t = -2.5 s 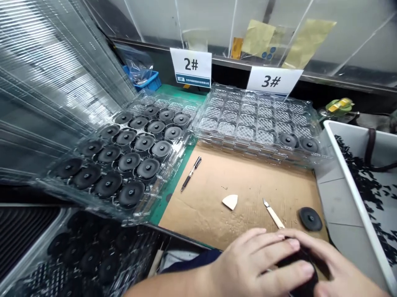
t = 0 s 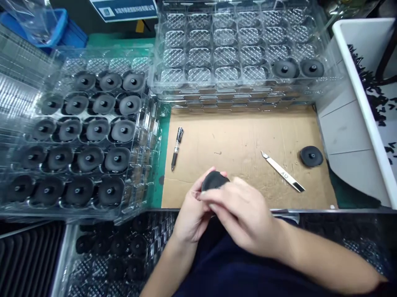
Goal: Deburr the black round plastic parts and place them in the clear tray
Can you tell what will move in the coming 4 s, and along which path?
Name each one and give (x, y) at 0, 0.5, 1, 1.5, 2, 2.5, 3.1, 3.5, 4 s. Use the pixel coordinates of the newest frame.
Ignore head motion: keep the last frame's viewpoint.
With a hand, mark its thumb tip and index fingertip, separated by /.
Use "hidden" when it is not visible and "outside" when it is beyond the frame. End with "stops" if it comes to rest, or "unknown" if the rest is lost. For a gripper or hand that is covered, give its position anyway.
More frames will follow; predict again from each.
black round plastic part: (215, 183) (238, 198) (234, 207) (224, 188) (213, 193) (224, 208) (223, 204) (232, 205) (230, 193)
white wedge-shaped sponge: (200, 196) (254, 190) (250, 181) (249, 177) (212, 175) (237, 177) (253, 177) (274, 161) hidden
left hand: (222, 195)/(216, 168) (241, 213)/(230, 176) (236, 205)/(233, 180) (208, 191)/(217, 167) (220, 190)/(214, 168) (214, 198)/(225, 179) (203, 209)/(223, 181) (213, 206)/(231, 179) (233, 204)/(219, 175)
right hand: (215, 195)/(200, 188) (255, 197)/(239, 190) (241, 195)/(222, 190) (249, 179)/(242, 172) (220, 192)/(205, 181) (230, 197)/(211, 195) (256, 174)/(247, 171) (275, 159)/(268, 153) (250, 187)/(234, 173)

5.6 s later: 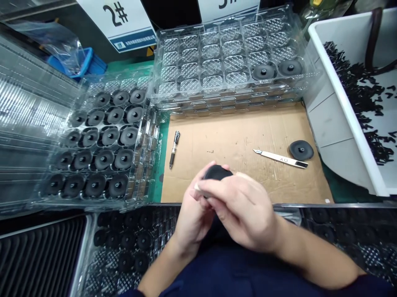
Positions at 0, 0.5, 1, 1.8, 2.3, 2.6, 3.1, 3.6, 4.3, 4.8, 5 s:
black round plastic part: (216, 175) (219, 190) (218, 193) (216, 199) (203, 188) (206, 189) (205, 174) (199, 184) (201, 184) (215, 186) (212, 186)
white wedge-shaped sponge: (198, 190) (221, 181) hidden hidden (223, 169) (227, 167) (227, 170) (228, 173) (227, 173) (221, 165) (221, 165)
left hand: (213, 188)/(209, 163) (210, 203)/(212, 168) unknown
right hand: (223, 201)/(210, 183) (232, 192)/(218, 182) (215, 195)/(198, 188) (222, 192)/(204, 192) (232, 171)/(225, 165) (235, 171)/(229, 162) (204, 198)/(189, 188) (242, 170)/(235, 160) (231, 175)/(227, 167) (239, 170)/(234, 157) (255, 160)/(255, 150)

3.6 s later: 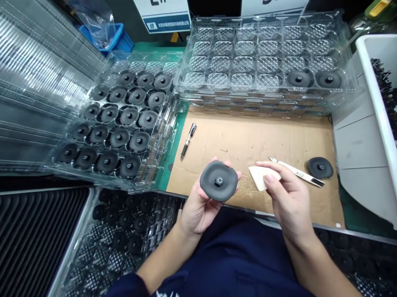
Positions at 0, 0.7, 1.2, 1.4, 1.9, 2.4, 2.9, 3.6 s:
black round plastic part: (219, 181) (220, 182) (232, 187) (230, 186) (217, 174) stops
white wedge-shaped sponge: (261, 177) (245, 175) (240, 165) stops
white and silver utility knife: (297, 172) (297, 172) (297, 172) (297, 171) (269, 178) (256, 185) (253, 187) (267, 183)
left hand: (205, 186)/(216, 161) (199, 180)/(222, 164) (240, 205)/(215, 165) (239, 204)/(211, 162) (232, 188)/(196, 152) (233, 187)/(199, 156) stops
right hand: (264, 175)/(257, 163) (244, 178)/(240, 169) (254, 174)/(250, 160) (270, 167)/(271, 157) (264, 176)/(257, 174) (248, 187)/(241, 168) (248, 189)/(241, 178) (258, 182)/(250, 173)

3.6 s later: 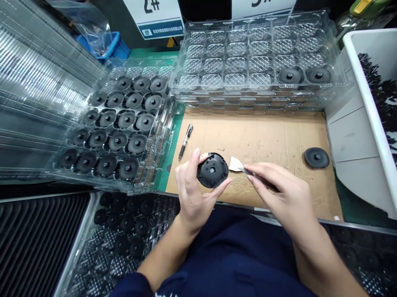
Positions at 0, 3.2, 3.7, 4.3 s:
white and silver utility knife: (262, 179) (276, 170) stops

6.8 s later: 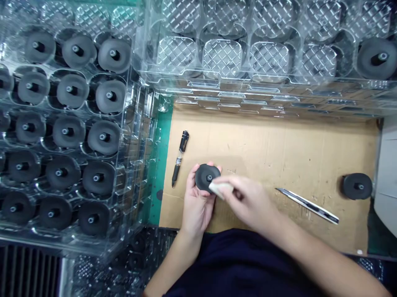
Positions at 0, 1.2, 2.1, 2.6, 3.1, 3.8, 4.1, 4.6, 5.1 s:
black round plastic part: (208, 177) (204, 179) (248, 247) (273, 294) outside (256, 276) (235, 261) (245, 276) (257, 294)
white wedge-shaped sponge: (219, 189) (202, 181) outside outside (307, 288) (293, 245) outside outside (300, 273)
left hand: (209, 190)/(198, 169) (207, 191)/(197, 167) outside/(252, 236) outside/(266, 260) outside/(285, 286) outside/(250, 244) outside/(237, 241) unknown
right hand: (222, 186)/(213, 182) (219, 184)/(207, 178) outside outside unknown

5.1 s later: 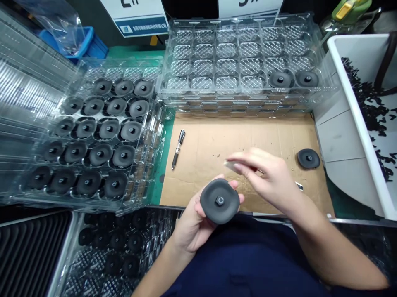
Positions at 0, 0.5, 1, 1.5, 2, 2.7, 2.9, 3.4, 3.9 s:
black round plastic part: (220, 200) (219, 200) (216, 198) (210, 197) (208, 189) (220, 210) (217, 212) (209, 204) (218, 212)
white wedge-shaped sponge: (233, 167) (241, 169) (219, 179) (242, 173) (190, 208) (216, 174) (219, 169) (218, 173) (218, 173)
left hand: (209, 201)/(223, 181) (204, 202)/(224, 183) (207, 204)/(216, 179) (203, 209)/(209, 175) (210, 203)/(204, 172) (210, 205)/(225, 190) (198, 209)/(221, 188) (188, 195)/(223, 185) (231, 229)/(197, 187)
right hand: (238, 173)/(226, 170) (244, 181)/(233, 171) (231, 183)/(217, 181) (242, 180)/(234, 167) (217, 217)/(199, 204) (221, 189)/(203, 186) (223, 166)/(215, 161) (245, 196)/(235, 193) (248, 205)/(240, 190)

